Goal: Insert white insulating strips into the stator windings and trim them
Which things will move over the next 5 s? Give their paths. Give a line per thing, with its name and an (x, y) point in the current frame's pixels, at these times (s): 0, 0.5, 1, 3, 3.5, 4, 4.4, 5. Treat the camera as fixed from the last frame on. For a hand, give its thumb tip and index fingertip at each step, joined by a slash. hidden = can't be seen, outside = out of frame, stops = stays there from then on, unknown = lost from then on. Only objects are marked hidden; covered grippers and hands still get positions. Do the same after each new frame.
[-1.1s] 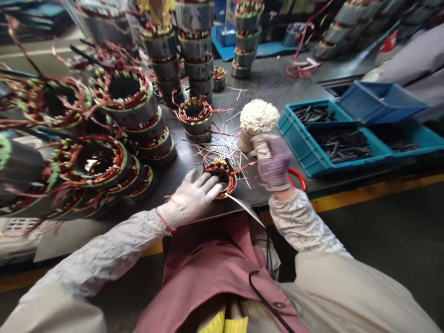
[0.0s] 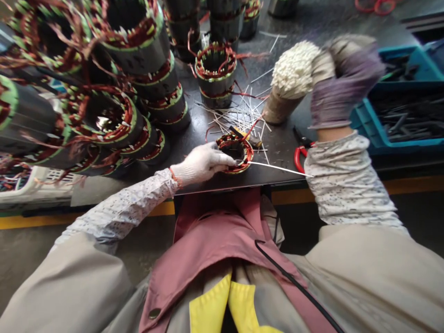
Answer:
copper-wound stator: (234, 154) (238, 151) (241, 150) (238, 153) (235, 156) (243, 155) (247, 153) (249, 153)
white insulating strip: hidden (250, 176) (246, 186) hidden (294, 138) stops
left hand: (225, 169)/(236, 167) (234, 168)/(242, 161) (238, 169)/(243, 155) (223, 162)/(232, 161) (217, 168)/(228, 164) (231, 170)/(236, 165) (239, 173)/(247, 160) (244, 172)/(253, 153)
right hand: (320, 52)/(319, 55) (269, 210)/(269, 210) (261, 222)/(262, 222) (294, 92)/(300, 88) (332, 51)/(319, 53) unknown

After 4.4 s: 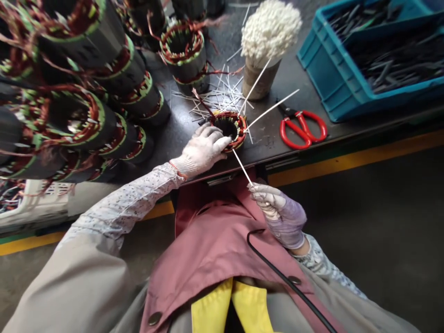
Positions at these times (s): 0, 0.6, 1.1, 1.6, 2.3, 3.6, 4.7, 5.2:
copper-wound stator: (228, 132) (229, 131) (229, 129) (228, 129) (221, 123) (216, 127) (211, 141) (212, 140)
red-handled scissors: (300, 126) (300, 126) (300, 126) (300, 126) (300, 126) hidden (250, 178) (263, 167)
white insulating strip: (242, 167) (239, 165) (232, 164) (233, 154) (230, 157) (226, 150) hidden hidden
left hand: (224, 155)/(229, 140) (227, 152)/(233, 131) (228, 149)/(230, 143) (229, 150)/(231, 141) (225, 141)/(228, 137) (218, 155)/(221, 139) (216, 160)/(217, 150) (212, 159)/(215, 150)
right hand: (258, 202)/(254, 196) (250, 189)/(243, 184) (242, 178)/(237, 178) (231, 156)/(231, 164) (230, 155)/(226, 155) unknown

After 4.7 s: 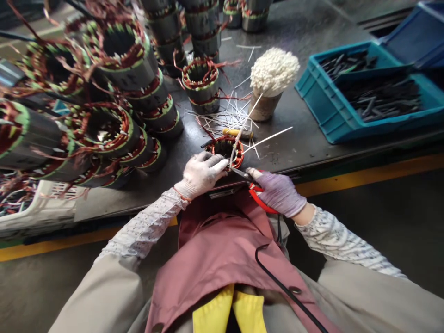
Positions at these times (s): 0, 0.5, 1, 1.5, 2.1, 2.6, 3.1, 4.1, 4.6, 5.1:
copper-wound stator: (225, 154) (226, 154) (223, 151) (223, 151) (215, 155) (158, 133) (73, 115) stops
copper-wound stator: (201, 80) (201, 80) (201, 80) (201, 80) (201, 80) (201, 80) (201, 80) (206, 74) (214, 158) (213, 158)
red-handled scissors: (258, 191) (271, 182) (268, 165) (296, 141) stops
left hand: (227, 172)/(228, 163) (224, 170)/(227, 163) (217, 167)/(219, 161) (214, 166)/(217, 165) (229, 174)/(244, 160) (173, 166)/(180, 104) (102, 146)/(92, 92) (218, 103)/(217, 65) (217, 179)/(224, 169) (195, 169)/(199, 166)
right hand: (253, 184)/(247, 169) (262, 172)/(258, 158) (253, 158)/(250, 147) (256, 153)/(257, 134) (232, 169)/(224, 147) (255, 160)/(254, 156) (241, 164)/(237, 160) (246, 152)/(241, 150) (232, 167)/(221, 165) (253, 132)/(253, 133)

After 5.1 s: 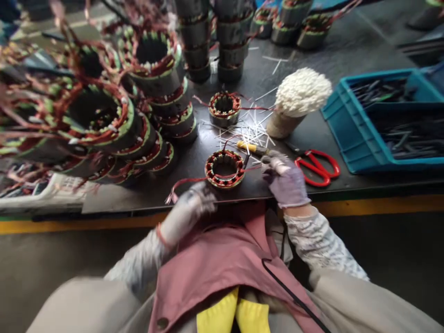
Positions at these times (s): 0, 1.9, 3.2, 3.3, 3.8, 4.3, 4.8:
copper-wound stator: (225, 173) (227, 165) (235, 163) (235, 161) (236, 163) (238, 162) (242, 158)
white insulating strip: hidden hidden (242, 188) (240, 185) (240, 180) (296, 170) (296, 170)
left hand: (205, 182)/(209, 178) (219, 180)/(222, 174) (237, 174)/(241, 174) (236, 174)/(241, 175) (235, 181)/(238, 156) (225, 188)/(223, 163) (220, 161)/(222, 167)

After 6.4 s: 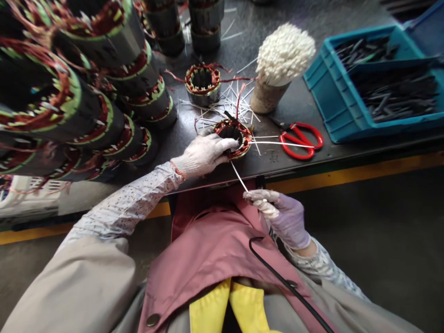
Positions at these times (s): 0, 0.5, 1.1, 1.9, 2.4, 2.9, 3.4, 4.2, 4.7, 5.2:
copper-wound stator: (232, 141) (232, 141) (232, 142) (230, 137) (230, 137) (231, 136) (217, 140) (212, 143) (222, 142) (222, 141)
white insulating strip: (239, 177) (241, 176) (234, 170) (234, 164) (234, 162) (240, 162) (267, 132) stops
left hand: (228, 157)/(236, 146) (229, 157)/(236, 144) (228, 154)/(234, 139) (232, 153)/(236, 154) (231, 152)/(236, 154) (231, 154)/(236, 153) (206, 156)/(216, 151) (199, 158)/(208, 156) (221, 162)/(225, 153) (223, 160)/(227, 149)
right hand: (254, 200)/(252, 195) (253, 198)/(251, 193) (232, 170)/(232, 167) (231, 161)/(236, 166) (229, 156)/(234, 159) (246, 171)/(239, 183) (274, 78)/(281, 76) (314, 20)/(308, 29) unknown

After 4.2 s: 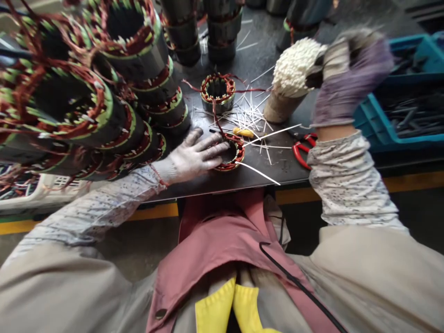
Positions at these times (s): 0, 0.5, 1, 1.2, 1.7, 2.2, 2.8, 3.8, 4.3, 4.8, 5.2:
copper-wound stator: (226, 152) (235, 151) (236, 150) (235, 150) (234, 149) (232, 148) (231, 146) (231, 147) (233, 148) (234, 151) (228, 160)
red-handled scissors: (303, 149) (303, 149) (303, 149) (303, 149) (303, 149) (303, 149) (303, 149) (303, 149) (303, 149) (303, 149) (308, 160)
white insulating strip: hidden hidden (245, 184) (243, 183) (240, 175) (237, 166) (238, 167) (239, 168) (243, 177) (249, 190) hidden
left hand: (212, 165)/(221, 164) (234, 170)/(237, 162) (236, 169)/(240, 158) (235, 169)/(240, 157) (234, 165)/(236, 145) (232, 163)/(234, 146) (231, 163)/(236, 157) (231, 162)/(236, 156) (231, 166)/(241, 158) (230, 180)/(235, 157) (226, 180)/(230, 165)

